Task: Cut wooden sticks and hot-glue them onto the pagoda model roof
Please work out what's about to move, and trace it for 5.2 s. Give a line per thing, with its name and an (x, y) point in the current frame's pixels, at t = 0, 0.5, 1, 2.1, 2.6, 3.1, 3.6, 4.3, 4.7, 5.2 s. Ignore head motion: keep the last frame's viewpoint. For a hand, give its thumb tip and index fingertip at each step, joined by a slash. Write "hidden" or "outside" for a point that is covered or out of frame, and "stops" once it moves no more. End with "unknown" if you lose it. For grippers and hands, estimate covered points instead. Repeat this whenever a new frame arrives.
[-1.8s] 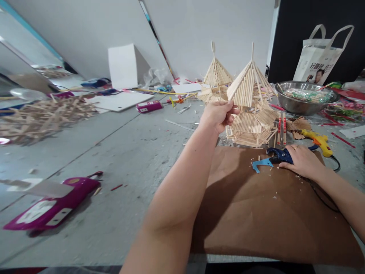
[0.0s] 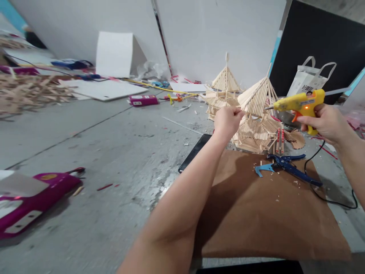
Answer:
yellow hot glue gun: (301, 104) (277, 95) (273, 98) (269, 96) (269, 95) (268, 95) (267, 95) (269, 93) (277, 93) (277, 94)
right hand: (296, 118)/(297, 114) (275, 110)/(274, 96) (271, 111)/(272, 98) (269, 110)/(270, 97) (269, 109)/(270, 96) (269, 109)/(271, 97) (268, 108)/(267, 96) (270, 107)/(272, 93) (276, 106)/(279, 92) (275, 108)/(278, 95)

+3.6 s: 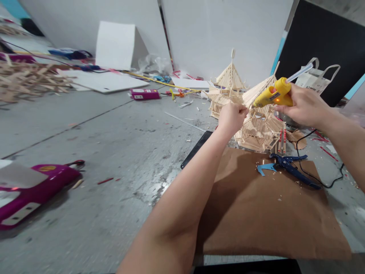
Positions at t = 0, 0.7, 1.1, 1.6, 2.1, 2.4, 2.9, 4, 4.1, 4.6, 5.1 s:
yellow hot glue gun: (275, 94) (277, 92) (285, 92) (284, 93) (282, 94) stops
right hand: (275, 107)/(273, 95) (276, 106)/(278, 92) (282, 105)/(286, 92) (281, 107)/(284, 94) (279, 107)/(280, 94) stops

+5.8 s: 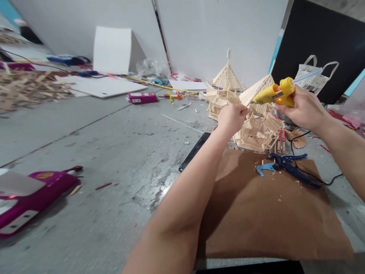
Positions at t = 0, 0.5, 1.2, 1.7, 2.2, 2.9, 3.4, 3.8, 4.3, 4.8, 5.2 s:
yellow hot glue gun: (277, 94) (277, 96) (276, 96) (276, 96) (276, 96) (276, 98) (278, 94) (276, 98) (289, 88) (318, 134) (306, 145)
left hand: (245, 112)/(245, 120) (246, 111)/(245, 120) (246, 111)/(245, 120) (246, 111)/(246, 120) (246, 111)/(245, 120) (247, 113)/(247, 116) (246, 114)/(247, 116) (244, 114)/(246, 118) (242, 114)/(243, 118) (258, 102)/(252, 118) (289, 172)/(284, 171)
right hand: (274, 107)/(276, 94) (274, 108)/(276, 95) (274, 109)/(275, 97) (273, 109)/(276, 97) (274, 109)/(276, 97) (275, 111)/(276, 100) (275, 107)/(277, 93) (274, 111)/(276, 98) (285, 102)/(290, 91) (311, 133)/(314, 136) (302, 145)/(306, 146)

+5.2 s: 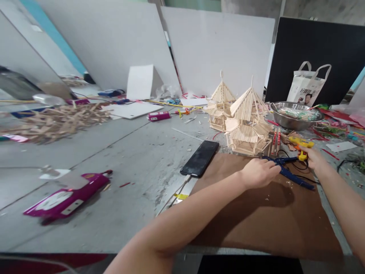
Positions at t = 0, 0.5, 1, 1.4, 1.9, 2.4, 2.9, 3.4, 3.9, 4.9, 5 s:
yellow hot glue gun: (301, 146) (295, 147) (292, 149) (292, 149) (291, 148) (290, 147) (296, 149) stops
left hand: (276, 173)/(273, 173) (262, 177)/(261, 176) (257, 169)/(254, 172) (214, 155)/(204, 149) (215, 155)/(204, 150) (248, 163)/(244, 164) (270, 180)/(264, 176) (273, 181)/(277, 175) (273, 180)/(276, 173) (272, 183)/(274, 174) (274, 189)/(273, 176)
right hand: (297, 147)/(300, 147) (294, 148)/(298, 153) (300, 146)/(300, 146) (299, 147)/(298, 147) (298, 147)/(297, 148) (296, 147)/(296, 148) (235, 174)/(246, 175) (184, 207)/(200, 195) (181, 207)/(198, 196) (221, 182)/(233, 182) (250, 165)/(253, 170)

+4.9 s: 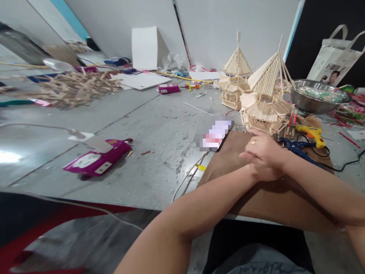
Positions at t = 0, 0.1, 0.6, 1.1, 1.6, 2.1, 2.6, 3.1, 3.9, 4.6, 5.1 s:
dark blue cutting pliers: (298, 150) (298, 150) (291, 147) (294, 142) (306, 146) (318, 151) stops
long thin wooden stick: hidden hidden hidden (290, 133) (290, 133) (290, 130) (287, 146) (284, 141) (305, 134) (289, 99) (277, 98)
left hand: (285, 164)/(288, 156) (287, 169)/(287, 157) (273, 152)/(275, 148) (269, 150)/(266, 149) (256, 144)/(257, 144) (259, 145)/(257, 145) (274, 138)/(273, 149) (284, 146)/(275, 153) (277, 139)/(273, 141) (282, 102)/(283, 108) (272, 103)/(274, 107)
right hand: (239, 156)/(248, 159) (269, 143)/(269, 149) (292, 150)/(292, 147) (295, 145)/(291, 144) (305, 146)/(302, 145) (282, 143)/(282, 145) (276, 158)/(271, 156) (281, 152)/(279, 148) (318, 128)/(320, 128) (269, 126)/(270, 129) (265, 125)/(264, 127)

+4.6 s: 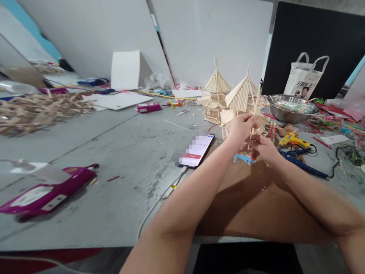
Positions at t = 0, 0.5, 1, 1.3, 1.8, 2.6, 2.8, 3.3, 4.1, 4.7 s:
long thin wooden stick: (254, 116) (247, 115) (247, 115) (245, 115) (244, 115) (244, 116) (245, 116) (245, 116) (244, 119) (252, 122)
left hand: (256, 117)/(258, 123) (248, 119)/(251, 122) (249, 117)/(251, 115) (247, 116)/(250, 117) (247, 117)/(248, 115) (247, 116)/(246, 115) (247, 116)/(246, 116) (247, 116)/(248, 115) (247, 117)/(247, 115) (252, 122)/(250, 121)
right hand: (244, 140)/(247, 143) (243, 139)/(244, 141) (244, 139)/(240, 139) (246, 143)/(241, 140) (245, 145)/(242, 142) (244, 146)/(242, 143) (244, 146)/(242, 144) (244, 146)/(242, 145) (262, 132)/(261, 131) (296, 152)/(299, 153)

